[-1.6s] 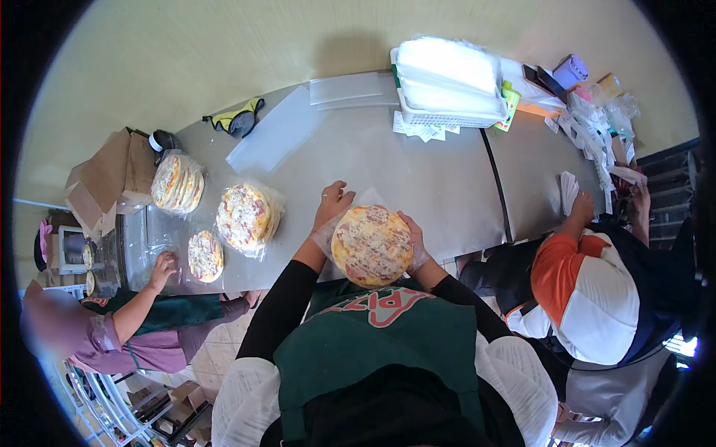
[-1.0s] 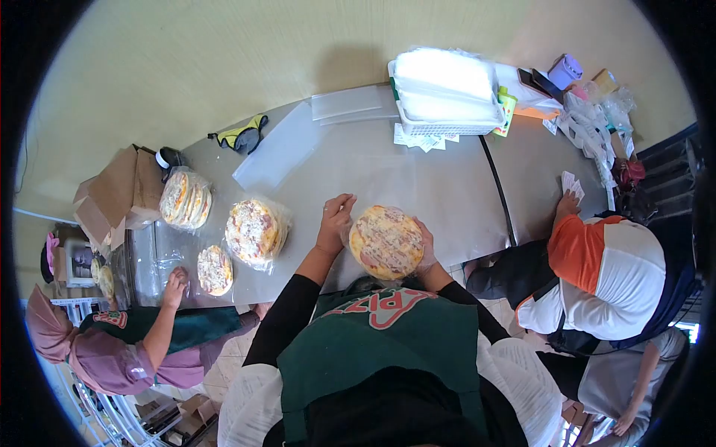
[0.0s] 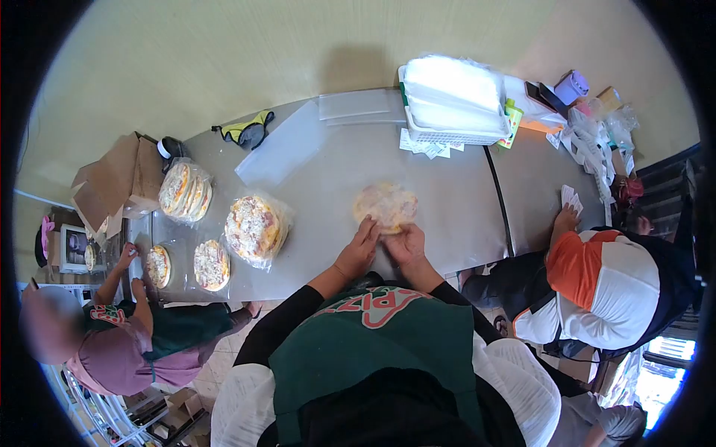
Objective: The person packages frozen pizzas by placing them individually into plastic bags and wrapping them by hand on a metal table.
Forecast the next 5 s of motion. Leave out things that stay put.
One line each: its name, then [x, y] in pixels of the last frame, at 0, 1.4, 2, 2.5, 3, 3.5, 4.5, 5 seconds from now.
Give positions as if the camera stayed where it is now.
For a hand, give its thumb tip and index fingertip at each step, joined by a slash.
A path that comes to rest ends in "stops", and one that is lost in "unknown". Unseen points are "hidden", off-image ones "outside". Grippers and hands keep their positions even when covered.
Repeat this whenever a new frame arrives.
topped frozen pizza: [385, 208] [524, 199] [524, 199] [524, 199] [524, 199] [524, 199] hidden hidden
clear plastic bag: [385, 206] [523, 200] [523, 200] [523, 200] [523, 200] [523, 200] hidden hidden
clear plastic bag: hidden [356, 104] [341, 43] [352, 199] [297, 189] [240, 226] [247, 206] [239, 208]
left hand: [372, 247]/[379, 224] [354, 116]/[354, 116] [327, 57]/[321, 57] [346, 224]/[339, 224] [317, 242]/[301, 225] [196, 203]/[197, 207] [212, 209]/[219, 208] [207, 209]/[214, 205]
right hand: [402, 223]/[392, 204] [447, 253]/[447, 251] [436, 212]/[435, 208] [385, 219]/[382, 207] [311, 215]/[313, 206] [264, 210]/[266, 206] [244, 227]/[248, 214] [259, 212]/[243, 203]

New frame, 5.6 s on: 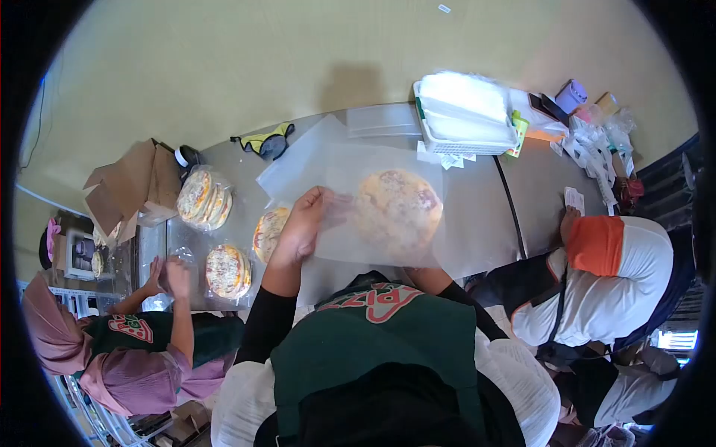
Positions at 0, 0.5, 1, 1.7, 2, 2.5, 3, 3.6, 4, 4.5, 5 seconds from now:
topped frozen pizza: [396, 212] [447, 245] [406, 261] [372, 274] [364, 277] [361, 278] [375, 262] [373, 233] [371, 221] [380, 213] [490, 210]
clear plastic bag: [378, 205] [362, 183] [384, 205] [367, 211] [361, 211] [364, 210] [363, 217] [363, 219] [370, 215] [382, 213] [485, 208]
left hand: [326, 187]/[331, 192] [380, 197]/[385, 193] [365, 239]/[370, 229] [342, 236]/[345, 222] [340, 233]/[342, 217] [343, 233]/[351, 217] [342, 245]/[346, 229] [355, 264]/[359, 242] [364, 276]/[373, 257] [381, 269]/[386, 246] [418, 211]/[430, 195]
right hand: [421, 206]/[393, 190] [475, 236]/[450, 221] [436, 239]/[411, 234] [427, 253]/[402, 249] [392, 247]/[367, 244] [384, 250]/[360, 245] [393, 247]/[371, 241] [397, 230]/[382, 215] [392, 234]/[382, 221] [410, 214]/[393, 204] [514, 215]/[502, 199]

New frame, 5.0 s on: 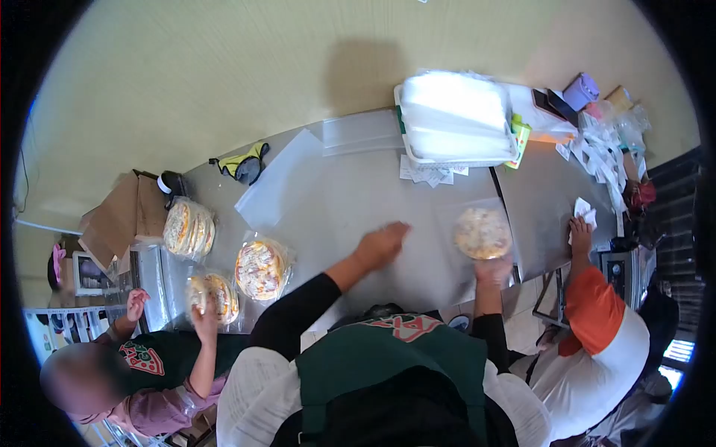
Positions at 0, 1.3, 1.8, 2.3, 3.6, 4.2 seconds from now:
topped frozen pizza: [261, 268] [261, 268] [261, 268] [261, 268] [285, 273] [307, 277]
clear plastic bag: hidden [347, 213] [312, 305] [192, 304] [221, 296] [247, 278]
left hand: [396, 244]/[409, 227] [336, 234]/[328, 226] [313, 319]/[306, 290] [168, 312]/[165, 320] [192, 291]/[186, 282] [224, 290]/[225, 283]
right hand: [508, 242]/[496, 223] [369, 238]/[363, 231] [332, 307]/[332, 308] [283, 251]/[296, 239] [295, 268]/[289, 260] [324, 264]/[303, 259]

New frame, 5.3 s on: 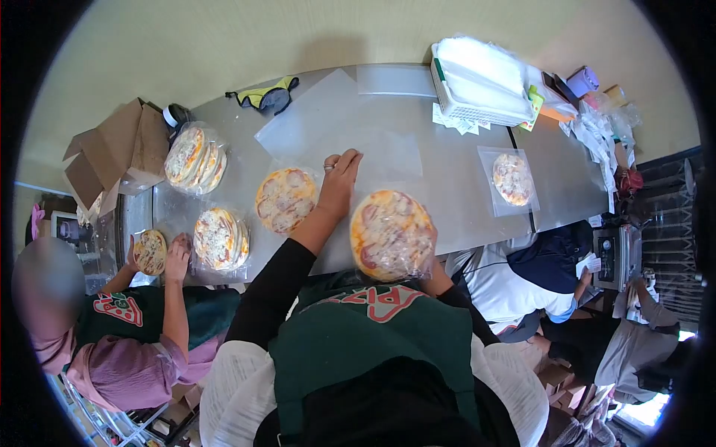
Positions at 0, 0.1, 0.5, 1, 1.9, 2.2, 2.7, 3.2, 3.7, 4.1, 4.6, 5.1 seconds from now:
topped frozen pizza: hidden hidden hidden hidden [412, 204] [404, 195] [410, 183] [508, 164] [505, 152] stops
clear plastic bag: [383, 156] [392, 158] [384, 184] [399, 169] [394, 183] [401, 185] [408, 181] [506, 167] [504, 155] stops
large clear plastic bag: hidden hidden hidden hidden hidden hidden hidden [406, 72] [406, 72] [390, 76] [382, 131] [343, 167]
left hand: [354, 176]/[360, 159] [354, 176]/[360, 158] [355, 182]/[365, 162] [358, 184]/[369, 156] [384, 223]/[391, 201] [390, 233]/[398, 211] [413, 236]/[422, 215] [486, 213]/[501, 200] [402, 213]/[405, 200] [380, 246]/[375, 232] [357, 171]/[353, 162] [356, 173]/[354, 167]

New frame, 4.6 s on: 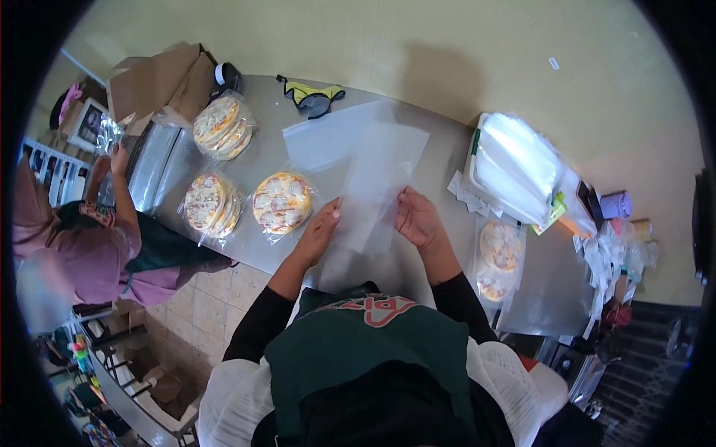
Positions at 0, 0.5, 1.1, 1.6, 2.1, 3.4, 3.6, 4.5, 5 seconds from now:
large clear plastic bag: [381, 187] [333, 204] [323, 192] [373, 116] [362, 120] stops
left hand: [342, 214]/[345, 202] [338, 217]/[340, 210] [275, 202]/[281, 196] [277, 229]/[284, 218] [320, 248]/[323, 245] [363, 285]/[352, 248] [362, 286]/[351, 249] [557, 249]/[551, 252] [558, 221]/[542, 209]
right hand: [403, 194]/[393, 184] [330, 235]/[343, 214] [368, 221]/[367, 213] [412, 139]/[418, 137] [407, 254]/[413, 251] [571, 203]/[570, 201] [577, 199]/[575, 195] [564, 205]/[564, 203] [562, 200]/[564, 195]

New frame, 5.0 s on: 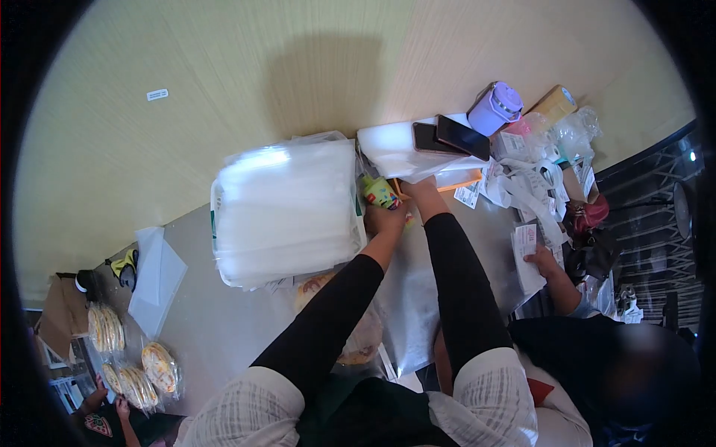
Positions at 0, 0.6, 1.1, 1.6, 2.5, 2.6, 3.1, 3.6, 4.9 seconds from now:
green bottle with colorful label: [380, 193] [385, 205] [375, 191] [372, 204] [372, 204] [372, 204] [372, 204] hidden [348, 227]
stack of clear plastic bags: [434, 169] [434, 165] [437, 163] [434, 174] [442, 209] [446, 218] [436, 250] [427, 236] [187, 263]
left hand: [406, 207]/[376, 206] [401, 214]/[372, 197] [387, 211]/[356, 196] [412, 232]/[407, 231] [425, 226]/[419, 212] [427, 233]/[422, 218] [411, 258]/[412, 246] [364, 259]/[372, 223] [196, 271]/[204, 267]
right hand: [400, 171]/[403, 160] [421, 184]/[419, 175] [421, 174]/[421, 173] [442, 169]/[441, 169] [461, 245]/[468, 235] [488, 256]/[489, 253] [463, 277]/[451, 256] [414, 237]/[411, 225] [367, 222]/[390, 186]

